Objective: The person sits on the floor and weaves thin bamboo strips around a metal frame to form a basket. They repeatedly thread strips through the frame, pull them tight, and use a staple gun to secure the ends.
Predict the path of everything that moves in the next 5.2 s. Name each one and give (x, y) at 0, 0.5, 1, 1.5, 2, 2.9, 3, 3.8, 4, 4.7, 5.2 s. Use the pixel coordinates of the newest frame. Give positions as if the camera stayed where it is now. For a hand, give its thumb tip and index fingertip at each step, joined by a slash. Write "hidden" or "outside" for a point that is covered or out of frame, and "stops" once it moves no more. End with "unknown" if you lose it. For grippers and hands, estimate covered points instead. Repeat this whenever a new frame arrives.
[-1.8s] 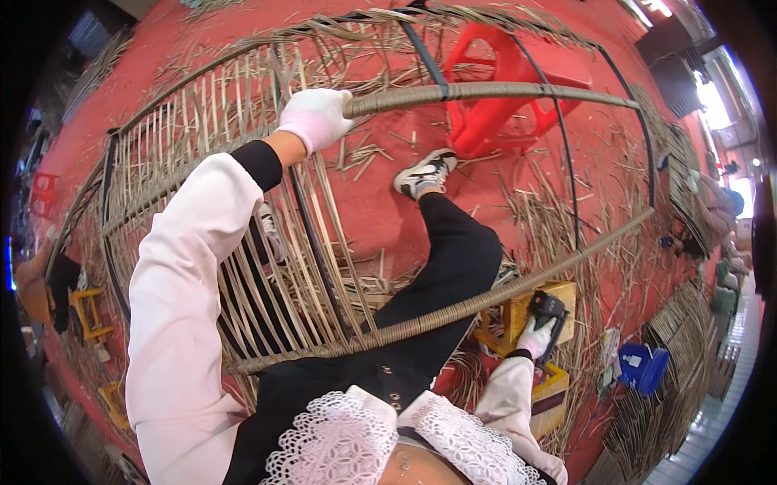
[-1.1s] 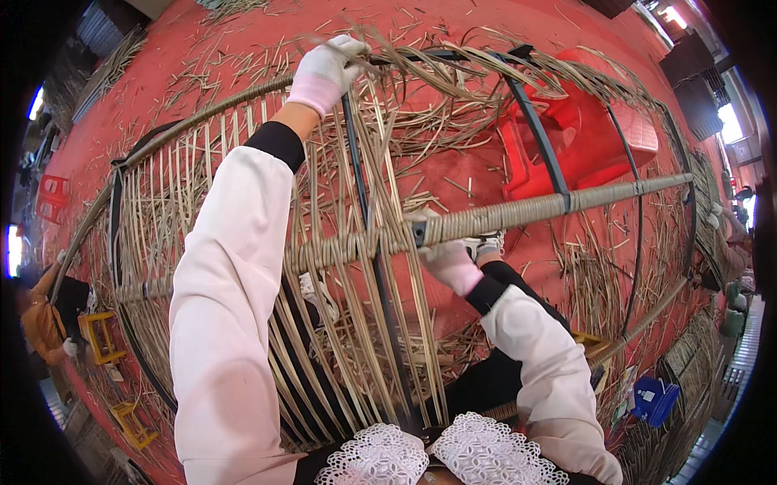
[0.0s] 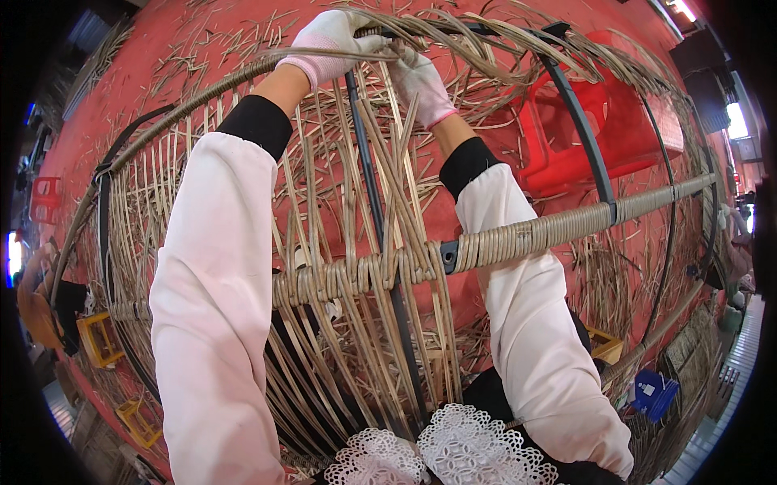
partly woven metal basket frame: (449, 256) (455, 262) (454, 256) (447, 254) (451, 263) (376, 318) (378, 320) (391, 337) (386, 323) (442, 217) (443, 223)
thin bamboo strip: (391, 73) (402, 62) (414, 146) (398, 63) (394, 105) (455, 347) (455, 348) (476, 433) (453, 409) (470, 339) (473, 329)
left hand: (379, 43)/(374, 25) (378, 10)/(378, 14) (381, 25)/(384, 21) (385, 39)/(389, 23) (383, 22)/(401, 19) (472, 437)/(484, 430) (477, 433)/(487, 426) (483, 437)/(494, 441) (522, 381)/(506, 345) (431, 227)/(415, 200) (474, 237)/(446, 203)
right hand: (390, 47)/(375, 54) (398, 57)/(391, 50) (436, 232)/(437, 229) (410, 55)/(401, 55) (380, 52)/(376, 40) (468, 414)/(472, 410) (468, 413)/(475, 406) (484, 439)/(475, 430) (478, 425)/(482, 420) (441, 187)/(438, 160) (483, 239)/(479, 233)

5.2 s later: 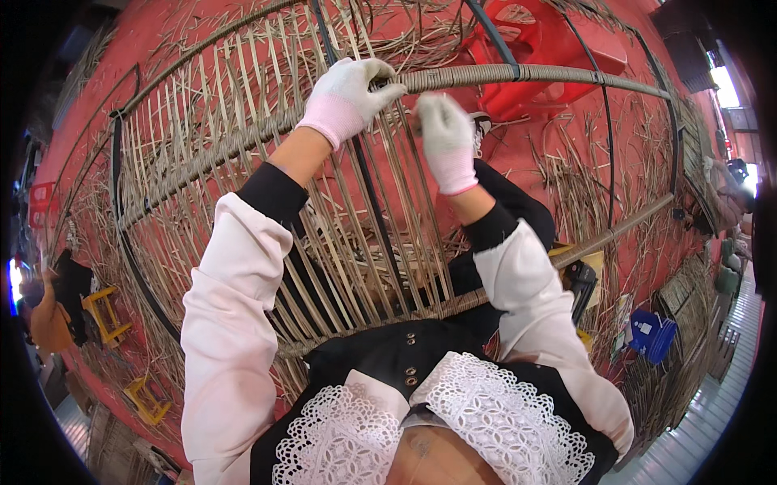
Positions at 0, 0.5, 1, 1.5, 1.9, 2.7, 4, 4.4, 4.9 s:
black pneumatic staple gun: (580, 286) (580, 286) (578, 281) (586, 160) (469, 70) (595, 265) hidden hidden hidden
partly woven metal basket frame: (382, 85) (381, 86) (373, 84) (379, 82) (376, 94) (368, 87) (393, 143) (389, 147) (392, 140)
thin bamboo strip: (421, 170) (412, 114) (421, 193) (426, 190) (435, 190) (420, 191) stops
thin bamboo strip: hidden hidden hidden hidden hidden hidden (368, 27) (369, 40) (387, 64)
left hand: (403, 88)/(384, 76) (403, 95)/(414, 76) (404, 66)/(387, 63) (404, 66)/(396, 64) (400, 72)/(394, 75) (383, 58)/(382, 57) outside outside outside
right hand: (411, 91)/(412, 94) (442, 151)/(434, 151) (563, 291)/(575, 288) (587, 188)/(589, 200) (474, 87)/(491, 101) (587, 279)/(598, 276) outside outside/(356, 3) (402, 136)/(399, 136)

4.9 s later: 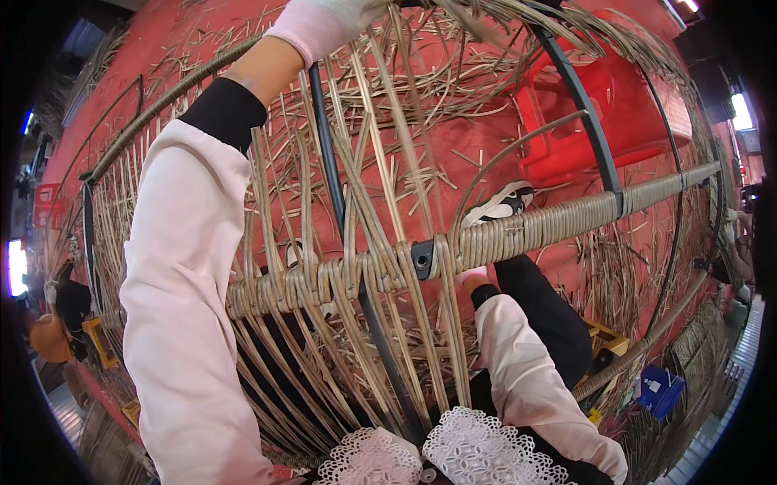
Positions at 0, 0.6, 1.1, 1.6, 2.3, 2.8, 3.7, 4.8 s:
partly woven metal basket frame: (421, 259) (424, 260) (414, 258) (411, 266) (367, 200) (397, 255) (399, 219) (405, 234)
thin bamboo strip: (419, 133) (391, 67) (418, 121) (398, 123) (456, 267) (456, 288) (487, 355) (481, 357)
left hand: (381, 8)/(380, 4) outside (383, 5)/(374, 8) outside/(390, 10) (489, 461)/(494, 446) (493, 428)/(494, 434) (485, 246)/(469, 203) (474, 249)/(489, 211)
right hand: (432, 223)/(427, 221) (398, 41)/(396, 35) (431, 199)/(426, 216) (398, 19)/(387, 14) (481, 395)/(481, 394) (483, 409)/(479, 393) (446, 160)/(444, 148) (502, 285)/(487, 271)

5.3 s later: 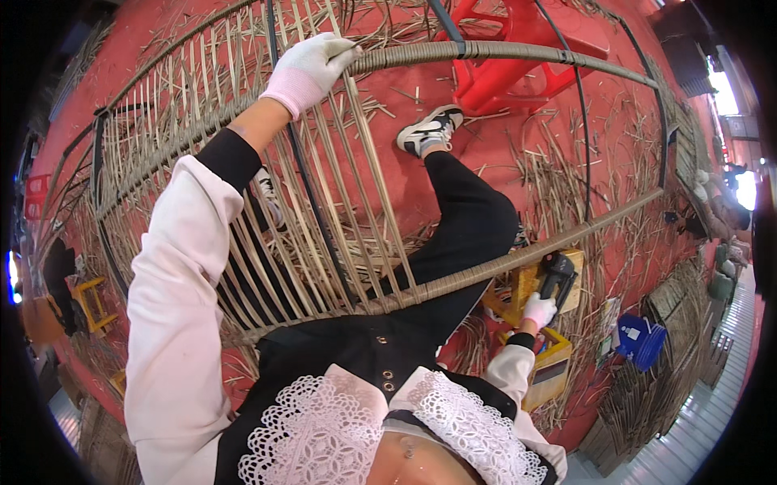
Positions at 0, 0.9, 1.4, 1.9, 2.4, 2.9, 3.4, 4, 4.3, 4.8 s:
black pneumatic staple gun: (556, 279) (382, 41) (481, 108) (565, 268) hidden hidden hidden hidden hidden hidden
partly woven metal basket frame: (318, 73) (321, 83) (317, 83) (317, 81) (325, 114) (347, 150) (345, 150) (344, 137) (344, 137) (344, 147)
thin bamboo strip: (379, 176) (397, 186) (397, 181) (383, 174) (391, 182) stops
thin bamboo strip: hidden hidden hidden hidden hidden (352, 37) (347, 21) (355, 34) (376, 42) (357, 34)
left hand: (356, 52)/(352, 50) (364, 48)/(357, 56) (362, 49)/(355, 59) (340, 27)/(338, 25) outside outside outside outside outside outside
right hand: (540, 294)/(553, 298) (419, 61)/(440, 77) (505, 145)/(515, 165) (556, 277)/(574, 274) (442, 150)/(436, 137) outside outside (370, 58)/(361, 65) (384, 125)/(387, 120) (354, 11)/(353, 9)

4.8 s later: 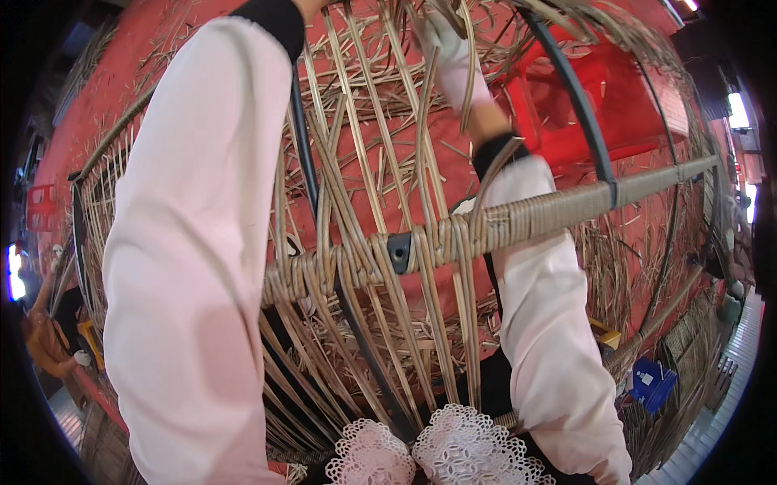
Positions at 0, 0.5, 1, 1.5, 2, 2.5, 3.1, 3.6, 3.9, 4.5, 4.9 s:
black pneumatic staple gun: hidden (601, 388) (601, 388) (601, 388) (601, 388) (601, 388) (601, 388) (601, 388) (592, 360) (671, 394) (644, 369)
partly woven metal basket frame: (398, 251) (362, 164) (377, 222) (386, 243) (386, 201) (383, 211) (386, 217) (377, 228) (380, 207) (369, 203) (370, 213)
thin bamboo strip: (419, 85) (455, 251) (453, 272) (456, 285) (566, 395) (491, 347) (484, 331) (549, 208) (488, 352) (491, 349) (497, 330)
left hand: outside (481, 457)/(484, 444) (489, 412)/(491, 412) (501, 425)/(503, 432) (495, 208)/(467, 162) (482, 216)/(463, 168) (500, 214)/(475, 169) (497, 200)/(496, 166) (504, 171)/(486, 145) (511, 162)/(483, 142) (509, 175)/(488, 167)
right hand: (418, 50)/(414, 44) (484, 382)/(482, 383) (486, 398)/(486, 391) (500, 405)/(495, 392) (485, 400)/(486, 394) (459, 146)/(453, 117) (504, 206)/(490, 204) (598, 321)/(595, 307) (576, 367)/(587, 367) (658, 396)/(651, 402) (639, 312)/(640, 319)

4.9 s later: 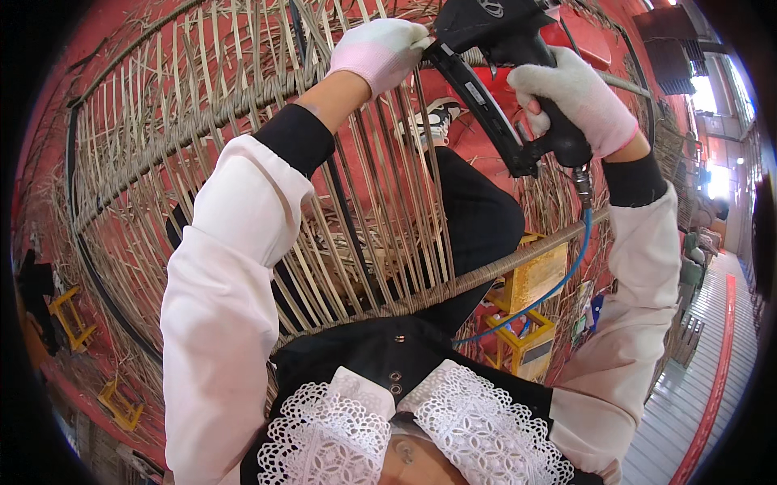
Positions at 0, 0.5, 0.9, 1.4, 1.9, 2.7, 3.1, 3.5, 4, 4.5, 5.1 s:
black pneumatic staple gun: (504, 63) (603, 259) (544, 267) hidden hidden hidden (553, 268) stops
partly woven metal basket frame: (334, 75) (333, 70) (316, 73) (322, 106) (329, 141) (254, 130) (252, 112) (266, 117) (335, 140) (327, 135) (338, 55)
thin bamboo strip: (435, 170) (430, 175) (413, 160) (419, 176) stops
thin bamboo strip: hidden hidden hidden hidden (370, 13) outside (330, 32) outside outside outside (433, 172)
left hand: (424, 44)/(412, 47) (415, 37)/(411, 38) outside outside outside outside outside outside outside outside (459, 309)/(453, 289)
right hand: (512, 77)/(523, 93) (601, 266)/(599, 270) (536, 269)/(554, 268) (426, 121)/(421, 106) outside outside (377, 173)/(377, 175) (363, 16)/(364, 11) outside (392, 18)/(389, 17) (451, 258)/(449, 261)

